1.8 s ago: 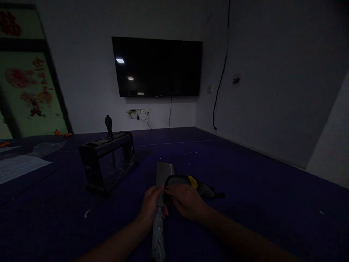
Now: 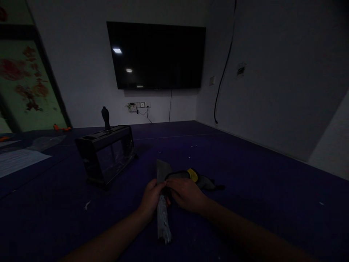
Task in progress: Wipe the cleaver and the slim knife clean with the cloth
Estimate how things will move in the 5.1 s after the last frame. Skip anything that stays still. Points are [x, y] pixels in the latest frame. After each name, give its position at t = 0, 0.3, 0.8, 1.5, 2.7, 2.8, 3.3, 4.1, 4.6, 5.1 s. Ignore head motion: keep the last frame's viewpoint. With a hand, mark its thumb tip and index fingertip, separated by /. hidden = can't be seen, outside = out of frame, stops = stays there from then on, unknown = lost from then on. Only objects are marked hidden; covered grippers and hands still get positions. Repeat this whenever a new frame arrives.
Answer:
left hand: [167, 181]/[168, 183] [167, 181]/[169, 184] [167, 181]/[168, 183] [167, 181]/[168, 184] [167, 182]/[168, 185] [167, 182]/[168, 185] [168, 182]/[169, 186] [168, 181]/[169, 185] [164, 175]/[170, 184] [161, 174]/[170, 187]

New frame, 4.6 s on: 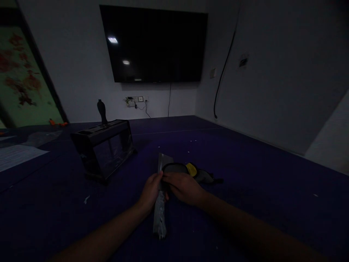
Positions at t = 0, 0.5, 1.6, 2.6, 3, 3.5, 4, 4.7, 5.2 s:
left hand: [163, 170]/[169, 178] [160, 169]/[169, 181] [158, 168]/[171, 186] [159, 168]/[171, 186] [160, 168]/[171, 182] [162, 169]/[171, 183] [162, 169]/[171, 185] [164, 170]/[171, 182] [165, 170]/[171, 181]
right hand: [170, 185]/[160, 182] [171, 188]/[161, 183] [169, 189]/[159, 185] [170, 184]/[160, 175] [173, 189]/[161, 183] [170, 187]/[158, 179] [170, 184]/[160, 174] stops

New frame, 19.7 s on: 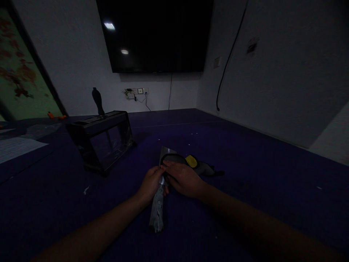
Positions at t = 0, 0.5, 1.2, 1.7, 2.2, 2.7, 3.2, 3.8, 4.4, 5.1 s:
right hand: [170, 178]/[159, 169] [169, 177]/[159, 168] [170, 177]/[161, 168] [170, 177]/[160, 169] [169, 177]/[158, 169] [169, 175]/[161, 165] [171, 175]/[161, 168] [168, 173]/[162, 161] [169, 175]/[161, 165] [170, 170]/[165, 158]

